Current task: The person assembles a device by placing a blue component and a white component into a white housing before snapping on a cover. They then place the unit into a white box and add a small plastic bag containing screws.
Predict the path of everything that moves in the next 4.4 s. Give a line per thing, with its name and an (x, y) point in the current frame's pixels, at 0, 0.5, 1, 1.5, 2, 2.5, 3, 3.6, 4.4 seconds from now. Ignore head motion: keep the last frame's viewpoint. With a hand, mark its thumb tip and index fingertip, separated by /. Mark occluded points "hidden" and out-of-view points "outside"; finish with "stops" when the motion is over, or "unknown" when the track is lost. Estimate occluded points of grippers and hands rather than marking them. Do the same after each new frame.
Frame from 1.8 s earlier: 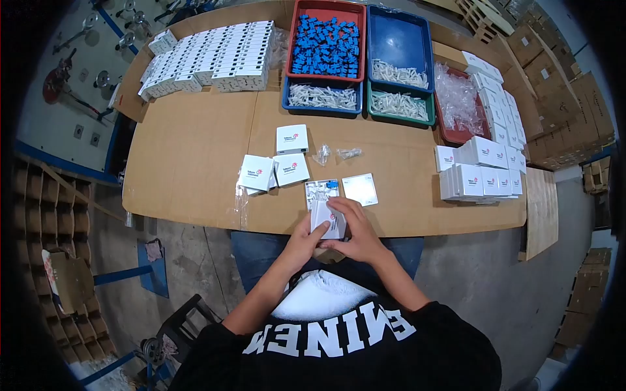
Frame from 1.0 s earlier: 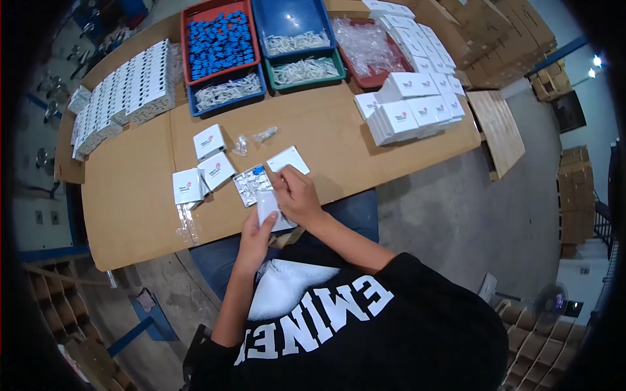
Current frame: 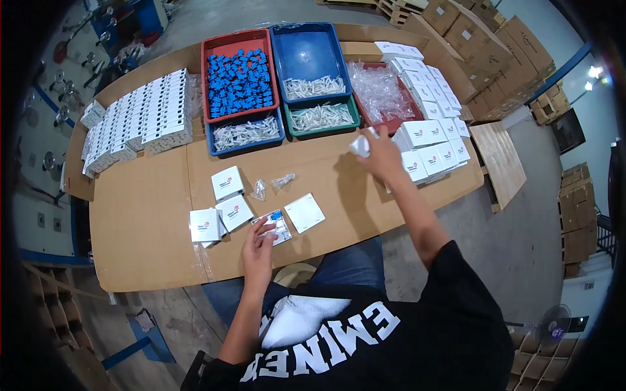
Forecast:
white socket box with logo cover: (362, 146) (374, 149) stops
white plastic housing: (273, 228) (273, 228) (269, 232) (276, 250) (267, 251) (259, 245) (265, 247) (281, 248) (266, 253)
white cover with logo: (304, 212) (304, 212) (304, 212) (304, 212) (304, 212) (304, 212) (293, 208) (289, 231) (269, 255)
small blue connector: (276, 216) (276, 216) (275, 217) (266, 234) (271, 218) hidden hidden hidden hidden
left hand: (270, 234)/(267, 219) (258, 261)/(242, 241) (275, 250)/(259, 224) (256, 230)/(281, 229) (246, 240)/(272, 232) (237, 236)/(262, 224) (243, 238)/(268, 227) (260, 236)/(286, 230) (244, 235)/(274, 229)
right hand: (359, 158)/(365, 132) (371, 147)/(377, 136) (268, 222)/(278, 211) (269, 244)/(262, 226) (269, 231)/(267, 217) (259, 234)/(260, 226) (291, 203)/(295, 189) (294, 243)/(280, 215) (279, 273)/(266, 240)

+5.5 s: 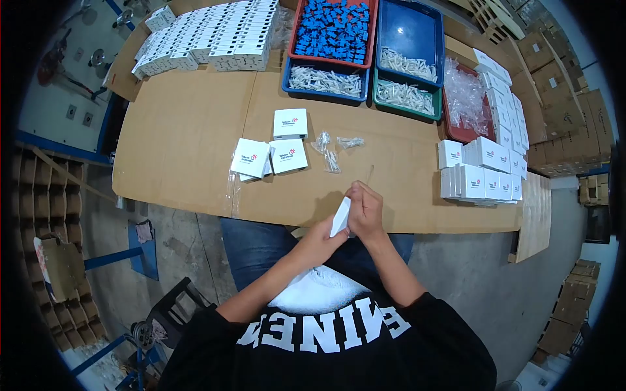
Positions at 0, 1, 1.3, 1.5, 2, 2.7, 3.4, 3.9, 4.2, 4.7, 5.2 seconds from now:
white plastic housing: (338, 218) (451, 142) hidden hidden hidden hidden hidden hidden hidden hidden hidden
white cover with logo: (342, 216) (455, 141) (456, 153) stops
white cover with logo: (291, 122) (291, 122) (291, 122) (291, 122) (293, 113) (327, 215) (350, 177) stops
white plastic housing: hidden hidden hidden hidden (302, 115) (322, 219) (320, 216) (310, 209) (305, 205) (249, 189) (287, 204)
small blue connector: hidden hidden hidden hidden hidden hidden (327, 203) (325, 195) (318, 191) (343, 173) hidden
left hand: (347, 231)/(351, 220) (312, 208)/(315, 202) (300, 202)/(301, 197) (306, 206)/(306, 200) (297, 203)/(300, 187) (309, 191)/(334, 195) (310, 202)/(323, 191) (316, 222)/(320, 194) (316, 215)/(313, 191) (254, 190)/(240, 164) (290, 206)/(283, 182)
right hand: (353, 184)/(349, 198) (446, 144)/(462, 134) (426, 130)/(436, 120) (319, 124)/(330, 106) (292, 131)/(305, 95) (318, 228)/(321, 196) (370, 160)/(373, 156) (316, 204)/(321, 197) (311, 199)/(312, 189) (336, 179)/(338, 175) (331, 97)/(333, 88)

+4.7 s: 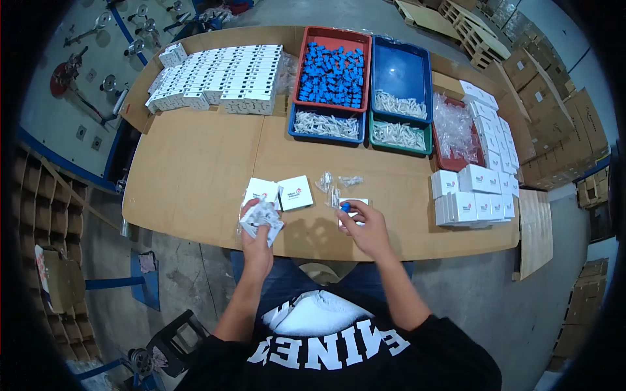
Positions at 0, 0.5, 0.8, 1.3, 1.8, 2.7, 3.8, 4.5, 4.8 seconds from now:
white cover with logo: (355, 209) (355, 209) (355, 209) (354, 212) (342, 224) (315, 236) (344, 237) (450, 171) (450, 179)
white plastic housing: (262, 222) (296, 236) (298, 233) (298, 236) (312, 233) (307, 235) (337, 245) (445, 173) hidden
left hand: (267, 223)/(254, 200) (299, 238)/(292, 217) (299, 228)/(301, 216) (280, 226)/(297, 215) (294, 220)/(317, 215) (299, 225)/(319, 225) (335, 235)/(340, 232) (304, 255)/(314, 238) (304, 240)/(305, 229)
right hand: (340, 213)/(341, 210) (333, 141)/(335, 133) (305, 241)/(309, 239) (357, 212)/(371, 203) (335, 232)/(340, 209) (306, 261)/(314, 216) (342, 255)/(339, 214) (443, 178)/(456, 155) (404, 167)/(408, 155)

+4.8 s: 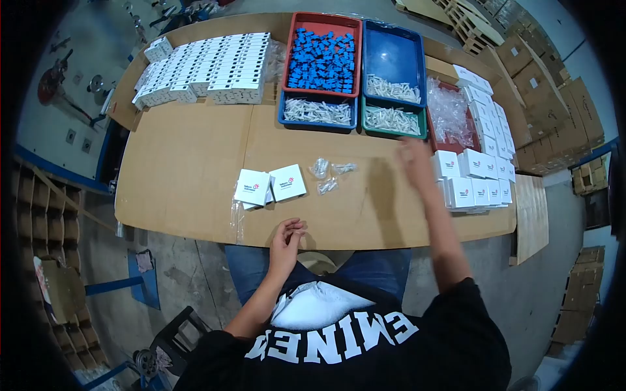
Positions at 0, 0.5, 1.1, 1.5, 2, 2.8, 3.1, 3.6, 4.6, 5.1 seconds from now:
white cover with logo: (288, 182) (304, 192) (316, 236) (321, 234) (344, 207) (362, 195) (362, 195) (362, 195) (359, 198) (316, 222)
white plastic housing: hidden (303, 202) (310, 240) (315, 237) (328, 228) (319, 226) (300, 226) (296, 225) (310, 222) (304, 224)
left hand: (299, 231)/(299, 220) (291, 228)/(294, 220) (301, 219)/(323, 220) (307, 220)/(325, 219) (310, 213)/(335, 214) (323, 236)/(325, 211) (305, 236)/(300, 209) (286, 220)/(291, 205) (293, 211)/(309, 204) (295, 214)/(316, 214)
right hand: (399, 153)/(403, 140) (298, 215)/(308, 202) (316, 254)/(312, 215) (315, 247)/(318, 217) (346, 219)/(343, 200) (323, 219)/(328, 218) (334, 218)/(339, 216) (304, 213)/(305, 209) (360, 202)/(360, 191) (311, 236)/(315, 200)

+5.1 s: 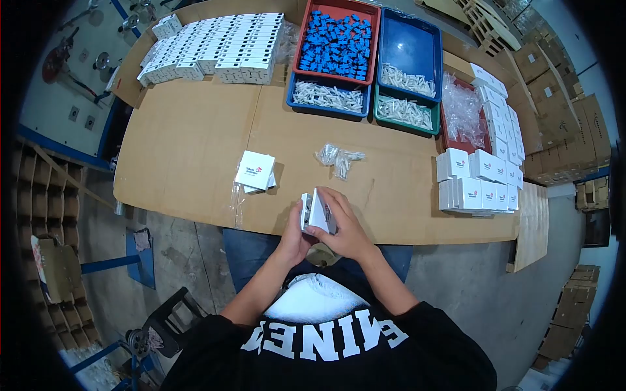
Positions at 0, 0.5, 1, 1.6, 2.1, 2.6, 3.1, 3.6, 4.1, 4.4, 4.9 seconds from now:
white cover with logo: (320, 212) (318, 213) (316, 213) (334, 224) (364, 198) (462, 151) (462, 161) stops
white plastic housing: (306, 212) (304, 213) (306, 208) (330, 227) (354, 207) (456, 153) hidden hidden hidden hidden hidden
left hand: (298, 201)/(320, 203) (297, 202)/(317, 203) (304, 205)/(316, 204) (337, 239)/(340, 227) (335, 213)/(341, 206) (317, 246)/(326, 223) (292, 214)/(329, 205) (269, 207)/(319, 200) (302, 240)/(321, 263) (295, 236)/(311, 268) (298, 256)/(305, 269)

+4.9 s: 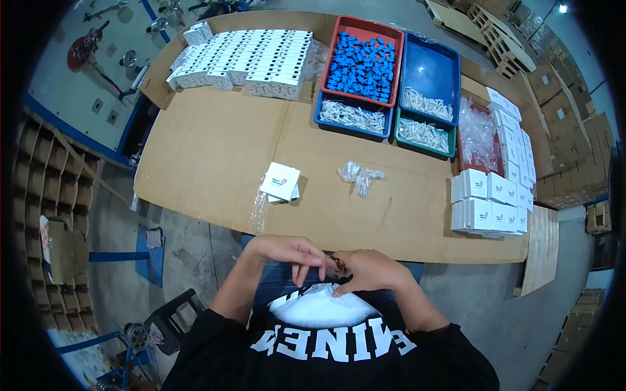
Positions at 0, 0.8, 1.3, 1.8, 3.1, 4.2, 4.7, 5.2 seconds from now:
white cover with logo: (280, 181) (280, 181) (280, 181) (280, 181) (301, 188) (347, 233) (387, 205) (387, 207)
white plastic housing: hidden hidden hidden hidden (302, 194) (341, 236) (342, 231) (341, 228)
left hand: (319, 264)/(323, 277) (320, 275)/(332, 281) (295, 256)/(317, 258) (300, 278)/(301, 291) (288, 209)/(313, 218) (333, 215)/(354, 220) (328, 217)/(349, 215) (346, 239)/(350, 211)
right hand: (336, 289)/(345, 271) (316, 295)/(331, 275) (305, 284)/(323, 267) (304, 293)/(298, 284) (304, 197)/(304, 174) (340, 245)/(343, 215) (403, 199)/(385, 198) (346, 224)/(351, 214)

